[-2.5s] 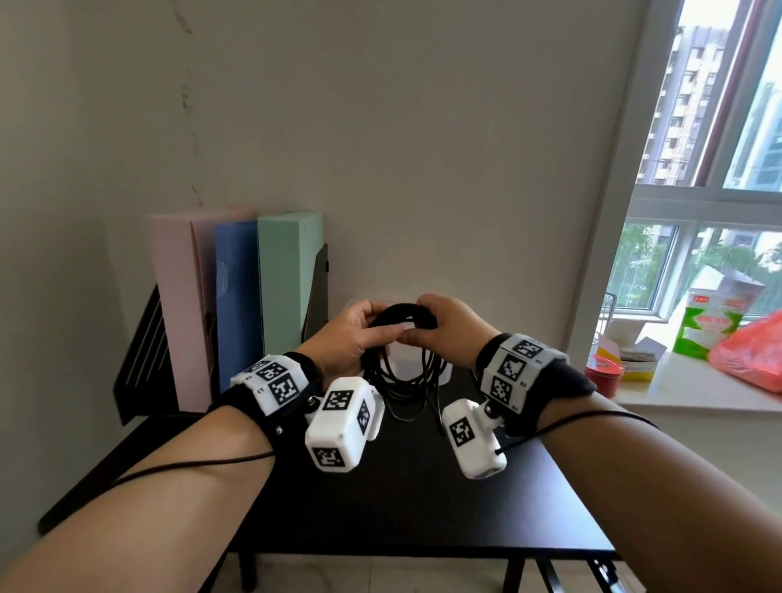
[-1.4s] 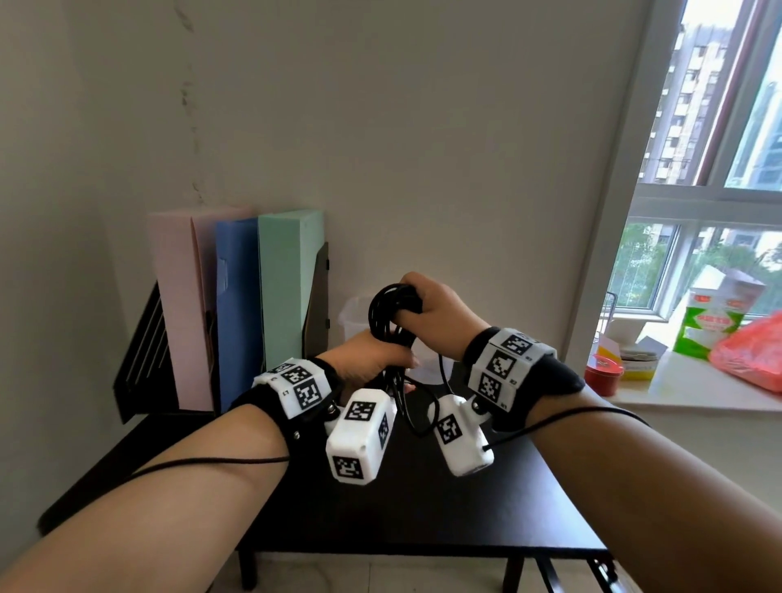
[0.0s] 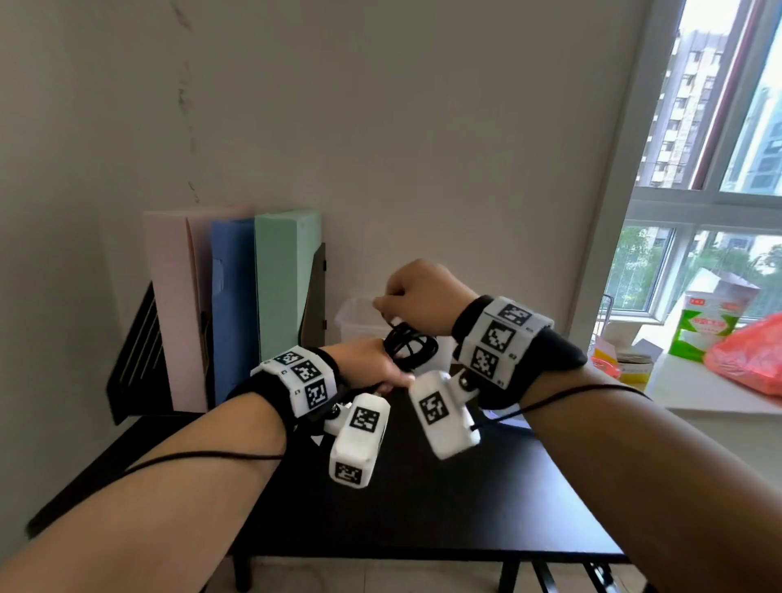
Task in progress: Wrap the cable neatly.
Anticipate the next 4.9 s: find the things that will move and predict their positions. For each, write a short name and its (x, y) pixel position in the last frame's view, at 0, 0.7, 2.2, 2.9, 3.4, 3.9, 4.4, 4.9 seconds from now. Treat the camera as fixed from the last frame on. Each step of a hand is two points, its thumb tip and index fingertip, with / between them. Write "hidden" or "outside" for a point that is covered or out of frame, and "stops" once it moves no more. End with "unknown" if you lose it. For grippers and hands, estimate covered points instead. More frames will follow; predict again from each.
black coiled cable: (407, 347) (381, 308) (406, 331) (397, 325) (391, 326) (396, 331) (394, 328) (393, 336)
white charger block: hidden (376, 421) hidden hidden hidden (385, 437) stops
left hand: (413, 383)/(397, 385) (393, 300)/(397, 338) (416, 315)/(414, 311) (405, 309)/(406, 316) (406, 316)/(404, 318) (409, 310)/(423, 335) (395, 299)/(412, 333) (408, 314)/(416, 334)
right hand: (380, 296)/(394, 314) (401, 320)/(401, 321) (416, 311)/(401, 311) (415, 327)/(417, 305) (398, 323)/(414, 322) (416, 306)/(422, 323) (419, 314)/(425, 335) (407, 330)/(416, 344)

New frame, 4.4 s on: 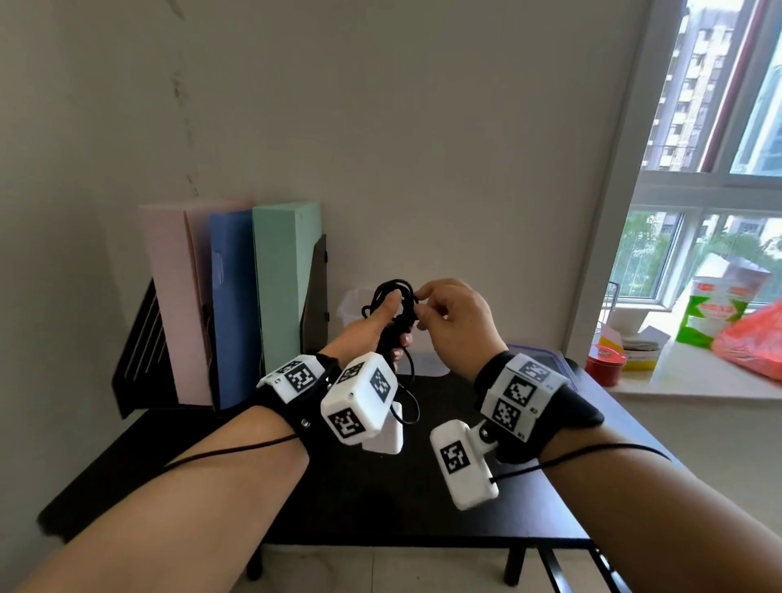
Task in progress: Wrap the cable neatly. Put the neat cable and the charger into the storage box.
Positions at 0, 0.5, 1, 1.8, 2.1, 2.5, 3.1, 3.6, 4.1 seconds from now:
black coiled cable: (395, 318) (395, 326) (398, 329) (403, 303) (399, 261) (416, 229) (397, 262) (395, 303) (405, 343)
white charger block: (386, 432) (385, 430) (383, 429) (391, 428) (394, 368) (418, 323) (434, 297) (429, 314) (435, 357)
left hand: (395, 288)/(412, 322) (408, 303)/(416, 323) (418, 295)/(427, 322) (429, 281)/(436, 291) (388, 220)/(396, 236) (372, 202)/(380, 215) (387, 256)/(378, 262) (388, 301)/(364, 302) (394, 318)/(369, 321)
right hand: (420, 303)/(425, 324) (407, 320)/(417, 333) (413, 306)/(422, 315) (437, 258)/(452, 276) (413, 338)/(420, 309) (409, 319)/(413, 300) (427, 288)/(440, 282) (426, 308)/(439, 306) (442, 320)/(442, 318)

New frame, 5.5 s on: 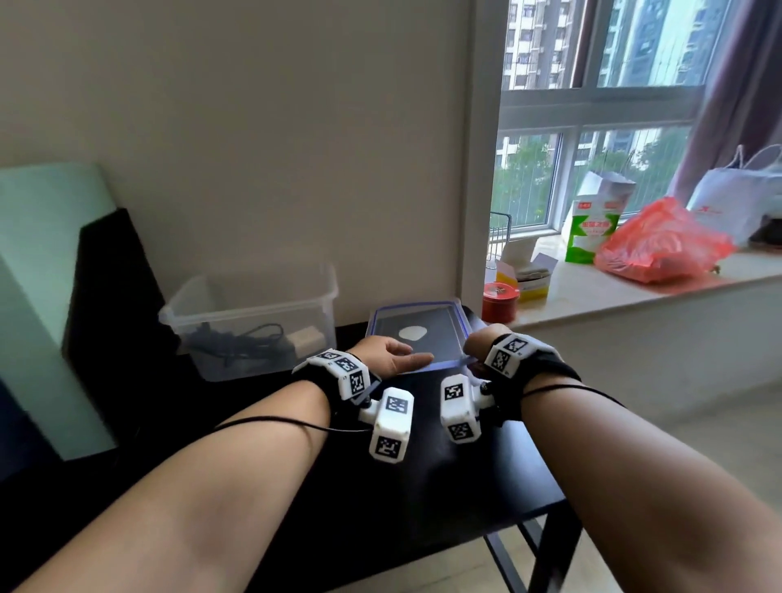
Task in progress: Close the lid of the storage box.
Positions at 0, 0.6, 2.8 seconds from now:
clear lid with blue rim: (418, 334) (242, 251) (222, 268)
left hand: (431, 358)/(413, 350) (285, 257)/(285, 258) (210, 267)/(204, 300)
right hand: (460, 348)/(465, 353) (400, 228)/(426, 234) (352, 264)/(367, 257)

